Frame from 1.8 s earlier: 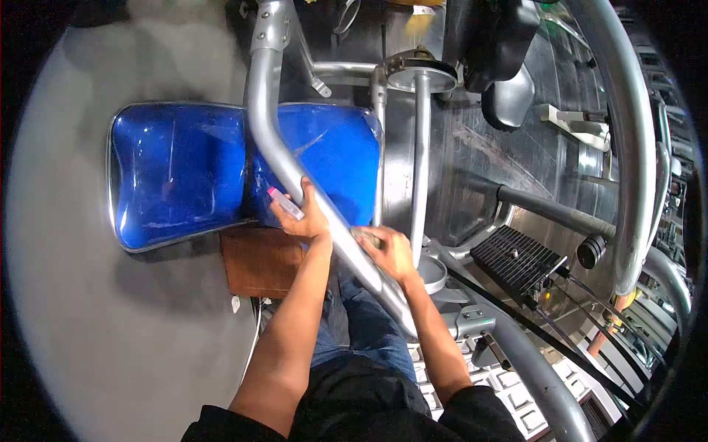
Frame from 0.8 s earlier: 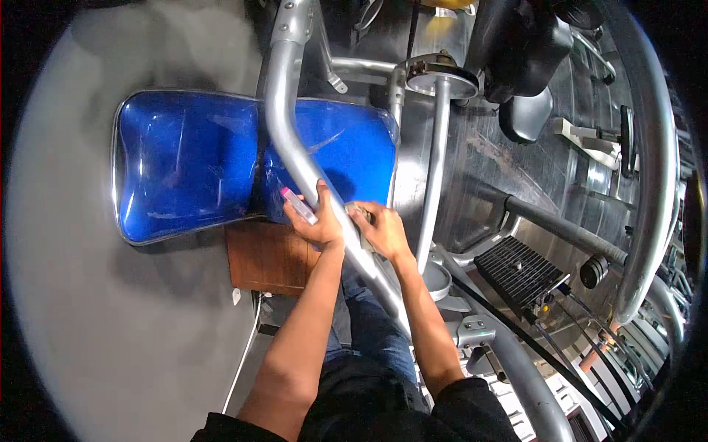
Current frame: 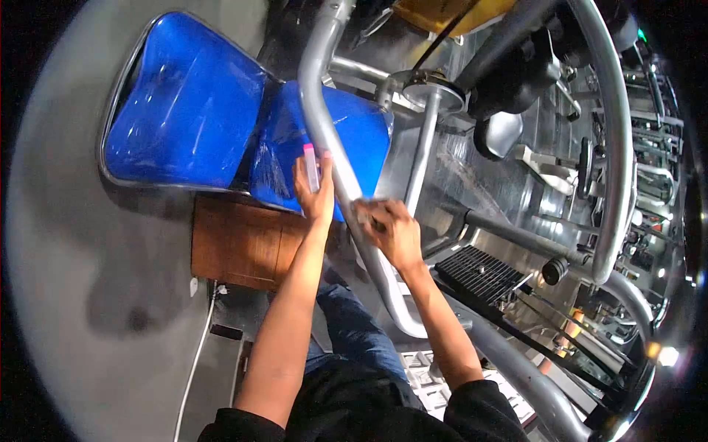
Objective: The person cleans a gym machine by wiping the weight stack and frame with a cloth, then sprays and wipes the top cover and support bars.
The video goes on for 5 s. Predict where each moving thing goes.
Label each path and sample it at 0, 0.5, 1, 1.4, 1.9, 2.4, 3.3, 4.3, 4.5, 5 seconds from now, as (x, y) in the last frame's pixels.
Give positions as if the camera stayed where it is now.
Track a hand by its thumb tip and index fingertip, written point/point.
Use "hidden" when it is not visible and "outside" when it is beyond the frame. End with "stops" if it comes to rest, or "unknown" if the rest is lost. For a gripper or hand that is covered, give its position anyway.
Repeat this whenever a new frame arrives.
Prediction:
clear spray bottle with pink nozzle: (312, 170) (266, 257) (223, 290) (224, 259) (237, 214) (271, 150) (283, 101) (257, 108) (252, 106) (199, 124)
gray-green cleaning cloth: (367, 214) (339, 184) (360, 173) (377, 181) (356, 190) (365, 197) (346, 168) (341, 133) (343, 141) (326, 139)
left hand: (332, 152)/(318, 160) (273, 242)/(278, 246) (228, 276)/(232, 274) (233, 241)/(238, 245) (259, 196)/(259, 200) (307, 139)/(297, 144) (308, 103)/(299, 112) (278, 103)/(279, 112) (270, 99)/(274, 108) (211, 97)/(219, 104)
right hand: (367, 222)/(362, 207) (335, 200)/(334, 194) (328, 186)/(329, 177) (341, 205)/(339, 200) (360, 190)/(352, 179) (364, 183)/(363, 180) (342, 152)/(344, 156) (337, 120)/(340, 128) (339, 129)/(344, 130) (324, 148)/(318, 134)

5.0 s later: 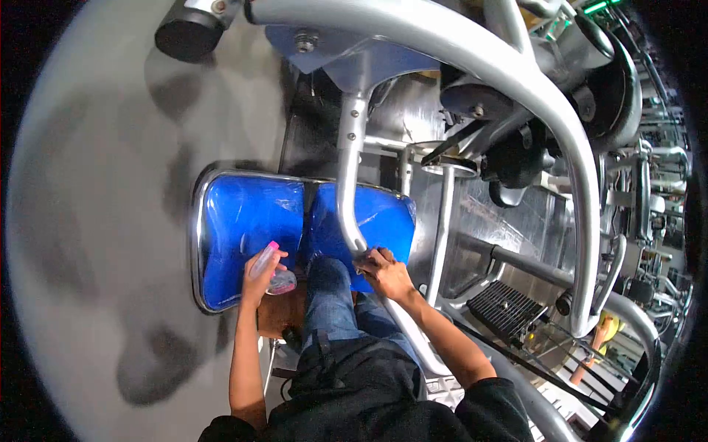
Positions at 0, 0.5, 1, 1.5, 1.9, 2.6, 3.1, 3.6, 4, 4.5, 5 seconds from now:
clear spray bottle with pink nozzle: (272, 270) (265, 268) (260, 262) (261, 262) (261, 261) (268, 253) (309, 208) (327, 199) stops
gray-green cleaning cloth: (365, 262) (367, 245) (353, 227) (360, 226) (358, 227) (345, 223) (363, 227) (361, 231) (363, 190) (365, 184) (356, 183)
left hand: (277, 251)/(281, 248) (268, 253)/(275, 252) (264, 250)/(269, 242) (265, 253)/(270, 246) (265, 252)/(269, 244) (276, 238)/(276, 235) (321, 196)/(319, 199) (335, 184)/(328, 187) stops
right hand: (365, 269)/(359, 258) (349, 253)/(350, 248) (328, 226)/(331, 219) (333, 230)/(336, 227) (331, 225)/(335, 223) (342, 228)/(341, 218) (357, 223)/(363, 217) (357, 209)/(363, 212) (359, 174)/(361, 176) (359, 169)/(362, 170) (353, 182)/(352, 170)

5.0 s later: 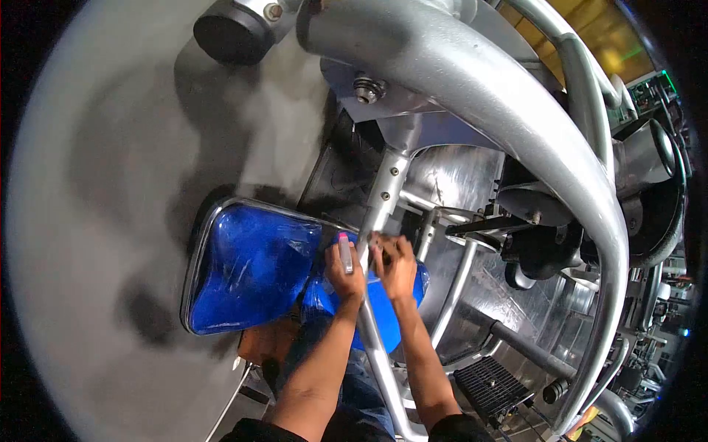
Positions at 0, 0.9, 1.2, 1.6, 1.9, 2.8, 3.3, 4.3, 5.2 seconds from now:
clear spray bottle with pink nozzle: (345, 254) (330, 263) (332, 265) (331, 263) (334, 261) (343, 255) (339, 253) (339, 253) (347, 215)
gray-green cleaning cloth: (378, 248) (394, 222) (379, 222) (381, 215) (400, 210) (379, 264) (376, 271) (390, 297) (389, 300)
left hand: (351, 241)/(346, 243) (330, 247)/(319, 243) (333, 249)/(324, 247) (332, 247)/(326, 244) (337, 247)/(332, 244) (348, 244)/(343, 242) (345, 241)/(342, 244) (349, 240)/(343, 240) (389, 199)/(370, 200)
right hand: (376, 246)/(378, 233) (352, 231)/(359, 225) (345, 230)/(346, 225) (346, 224)/(348, 219) (358, 220)/(361, 217) (376, 251)/(379, 241) (379, 243)/(381, 242) (401, 284)/(402, 278) (404, 289)/(400, 283)

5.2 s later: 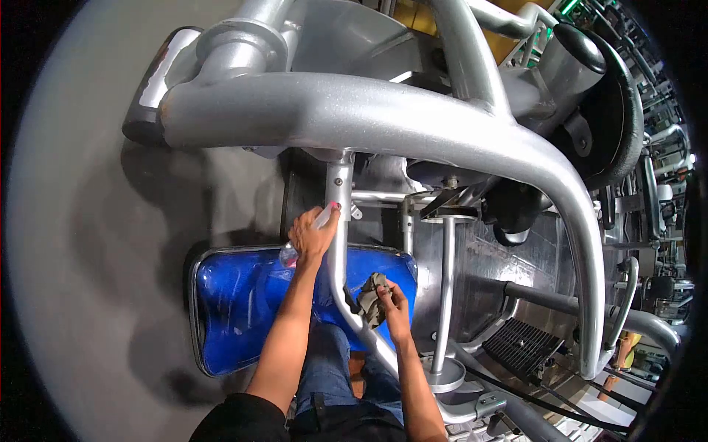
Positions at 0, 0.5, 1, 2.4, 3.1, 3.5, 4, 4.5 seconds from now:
clear spray bottle with pink nozzle: (306, 235) (321, 254) (324, 248) stops
gray-green cleaning cloth: (371, 298) (370, 271) (356, 204) (360, 208) (354, 227) (336, 214) (344, 203) (338, 191)
left hand: (338, 209)/(324, 215) (327, 235)/(322, 238) (327, 240)/(322, 235) (326, 241)/(321, 237) (328, 241)/(321, 238) (328, 243)/(319, 233) (334, 239)/(320, 233) (330, 237)/(318, 234)
right hand: (380, 285)/(377, 280) (370, 257)/(373, 247) (352, 194)/(358, 185) (356, 195)/(363, 192) (350, 222)/(354, 212) (326, 232)/(326, 224) (311, 212)/(310, 207) (331, 209)/(332, 202)

